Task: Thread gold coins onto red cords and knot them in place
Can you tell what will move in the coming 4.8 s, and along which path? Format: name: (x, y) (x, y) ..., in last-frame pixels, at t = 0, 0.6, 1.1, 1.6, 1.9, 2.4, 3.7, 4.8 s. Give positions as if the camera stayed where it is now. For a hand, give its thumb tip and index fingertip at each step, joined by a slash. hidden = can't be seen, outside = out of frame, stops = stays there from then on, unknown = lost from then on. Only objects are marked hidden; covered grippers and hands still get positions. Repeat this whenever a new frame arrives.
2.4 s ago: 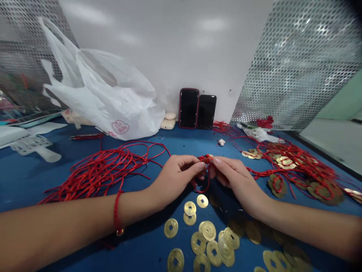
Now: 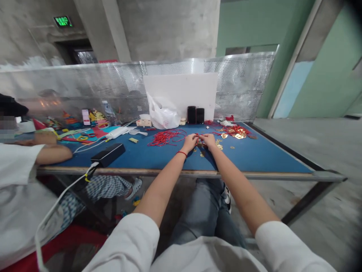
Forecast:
left hand: (197, 139)/(199, 140) (198, 140)/(200, 140) (198, 140)/(200, 139) (200, 141)/(201, 138) (197, 137)/(198, 140) (193, 131)/(195, 134) (198, 136)/(195, 138) (197, 133)/(195, 136)

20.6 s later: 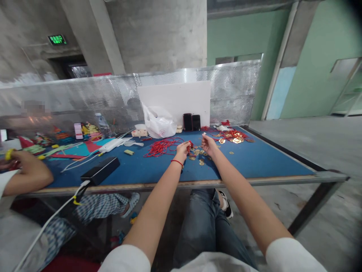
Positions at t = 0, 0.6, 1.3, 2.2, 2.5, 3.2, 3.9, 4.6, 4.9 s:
right hand: (201, 134)/(204, 138) (203, 134)/(206, 137) (204, 134)/(207, 138) (204, 134)/(207, 138) (204, 134)/(207, 138) (204, 134)/(207, 138) (203, 135)/(206, 138) (195, 141)/(195, 141) (192, 143)/(192, 146)

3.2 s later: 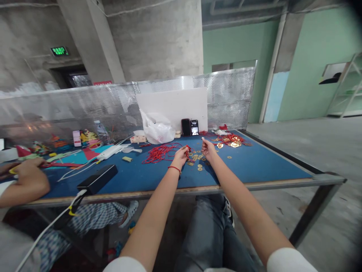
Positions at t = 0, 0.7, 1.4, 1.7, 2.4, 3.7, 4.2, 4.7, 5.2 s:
right hand: (202, 139)/(205, 142) (201, 140)/(204, 143) (193, 146)/(193, 146) (191, 148)/(190, 151) (194, 147)/(193, 151) (194, 145)/(192, 147) (189, 148)/(190, 149) (193, 148)/(193, 150) (194, 149)/(193, 151)

